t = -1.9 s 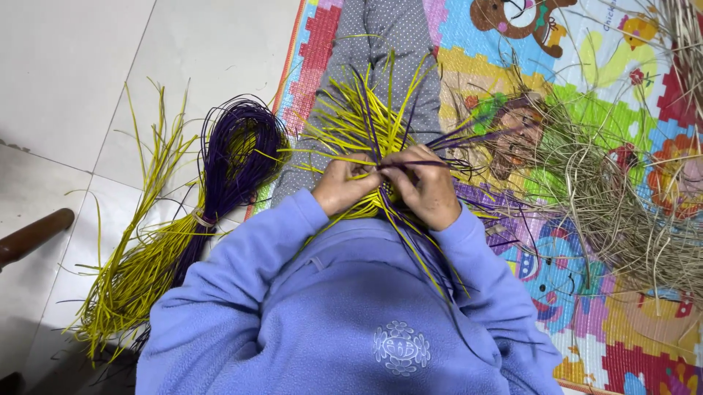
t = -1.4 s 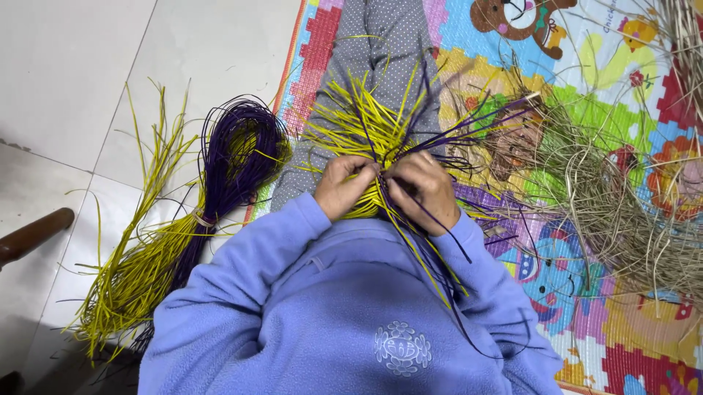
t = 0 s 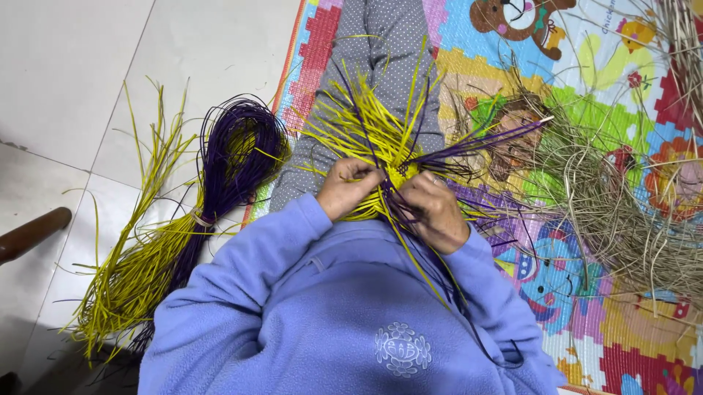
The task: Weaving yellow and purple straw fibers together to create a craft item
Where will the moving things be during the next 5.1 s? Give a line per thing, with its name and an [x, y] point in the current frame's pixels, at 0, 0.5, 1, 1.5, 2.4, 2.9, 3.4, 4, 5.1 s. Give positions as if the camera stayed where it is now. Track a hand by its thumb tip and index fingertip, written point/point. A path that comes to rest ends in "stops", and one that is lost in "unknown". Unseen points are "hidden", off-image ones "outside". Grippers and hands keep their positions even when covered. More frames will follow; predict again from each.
yellow and purple woven straw piece: [395, 173] [397, 174] [404, 176] [399, 180] [381, 180] [380, 179] [379, 177] [380, 175] [384, 174]
left hand: [379, 176]/[381, 181] [391, 183]/[392, 173] [389, 174]/[385, 170] [266, 126]/[273, 110] [360, 175]/[363, 177] [361, 182]/[366, 188] [369, 178]/[377, 181] [372, 172]/[376, 169] [384, 181]/[377, 182]
right hand: [394, 203]/[395, 204] [398, 182]/[397, 171] [350, 214]/[348, 214] [331, 236]/[329, 232] [387, 194]/[381, 175] [379, 180]/[376, 177] [380, 185]/[376, 182] [382, 171]/[381, 166] [388, 169]/[384, 166]

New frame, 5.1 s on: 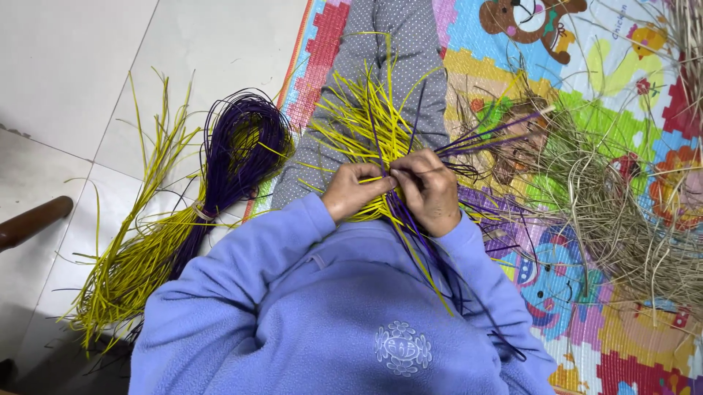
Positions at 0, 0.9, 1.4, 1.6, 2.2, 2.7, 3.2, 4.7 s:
left hand: [391, 183]/[384, 184] [390, 182]/[390, 174] [388, 180]/[386, 179] [378, 175]/[380, 181] [361, 168]/[371, 171] [370, 180]/[376, 183] [370, 181]/[379, 183] [383, 184]/[387, 184]
right hand: [397, 171]/[393, 167] [403, 176]/[396, 170] [384, 201]/[382, 198] [364, 215]/[349, 212] [393, 191]/[392, 172] [388, 177]/[383, 174] [387, 183]/[385, 180] [394, 183]/[395, 176]

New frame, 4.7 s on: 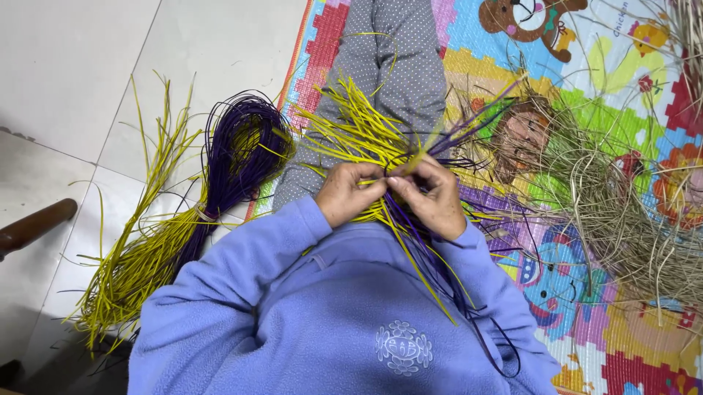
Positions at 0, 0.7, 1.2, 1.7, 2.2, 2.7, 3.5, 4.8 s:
yellow and purple woven straw piece: [393, 176] [425, 171] [407, 169] [409, 169] [411, 168] [415, 165] [415, 171] [420, 162]
left hand: [382, 183]/[386, 182] [426, 182]/[407, 190] [393, 148]/[380, 176] [385, 168]/[388, 168] [386, 169]/[392, 164] [398, 175]/[403, 172] [398, 180]/[397, 180] [451, 168]/[453, 157]
right hand: [392, 181]/[393, 175] [397, 214]/[421, 211] [395, 220]/[416, 221] [394, 200]/[416, 204] [412, 185]/[411, 183] [404, 188]/[410, 186] [484, 193]/[452, 201] [506, 284]/[517, 276]

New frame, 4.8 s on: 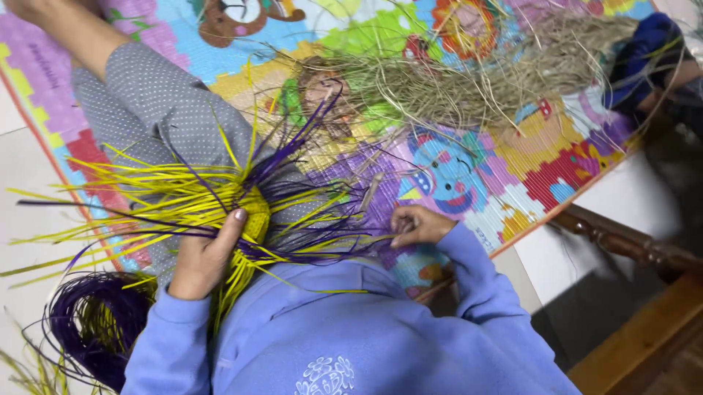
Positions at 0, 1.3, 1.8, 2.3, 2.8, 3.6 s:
yellow and purple woven straw piece: [244, 217] [255, 200] stops
tied bundle of purple and yellow straw: [104, 340] outside outside outside outside outside
left hand: [238, 221]/[239, 208] [59, 332]/[55, 330] [77, 341]/[85, 331] [81, 387]/[92, 379] [85, 389]/[105, 390] [106, 369]/[120, 371]

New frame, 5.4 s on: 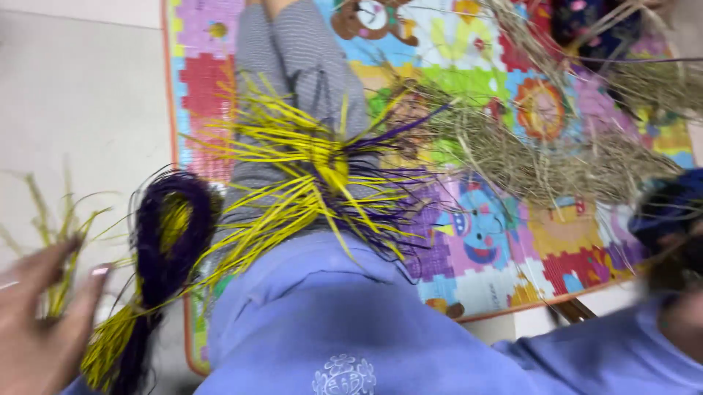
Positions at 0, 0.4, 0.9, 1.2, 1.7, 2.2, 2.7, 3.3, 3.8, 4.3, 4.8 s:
single purple straw strand: hidden [489, 223] [471, 224] [530, 224] [595, 224] [462, 194] [587, 233] [509, 216] [513, 241] [476, 191] [483, 197]
flat bamboo scraper: hidden hidden hidden hidden hidden hidden hidden hidden hidden [590, 262] [493, 207]
left hand: [99, 279]/[71, 243] [474, 258]/[485, 239] [469, 230]/[472, 219] [457, 216]/[459, 216] [447, 199]/[449, 199] [453, 210]/[453, 212] [487, 219]/[487, 213] [472, 215]/[478, 211] [488, 264]/[494, 260] [460, 189]/[466, 188] [476, 226]/[475, 225]
right hand: [702, 250]/[689, 235] [504, 230]/[511, 230] [468, 228]/[473, 226] [629, 238]/[638, 245] outside [460, 197]/[453, 195] [699, 250]/[699, 250] [431, 244]/[435, 249] [436, 235]/[438, 230] [568, 242]/[538, 246] [485, 198]/[487, 208]

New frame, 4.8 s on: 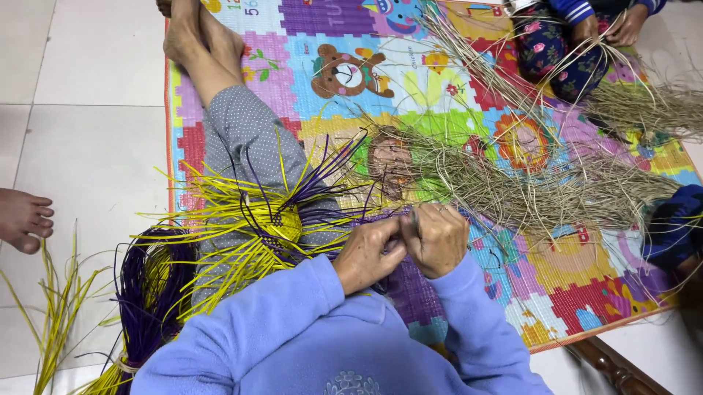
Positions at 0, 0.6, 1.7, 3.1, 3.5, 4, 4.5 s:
single purple straw strand: [404, 215] [405, 205] [375, 223] [362, 224] [360, 203] [405, 168] [339, 208]
flat bamboo scraper: [414, 223] [445, 144] [400, 246] [374, 186] [368, 136] [558, 75] [366, 186]
left hand: [402, 243]/[402, 241] [379, 231]/[376, 237] [365, 229]/[371, 240] [354, 238]/[355, 244] [340, 234]/[349, 242] [283, 238]/[296, 247] [353, 218]/[358, 217]
right hand: [402, 216]/[413, 224] [435, 149]/[443, 176] [374, 234]/[369, 225] [364, 194]/[376, 219] [363, 143]/[383, 171] [539, 75]/[526, 105] [351, 187]/[334, 208]

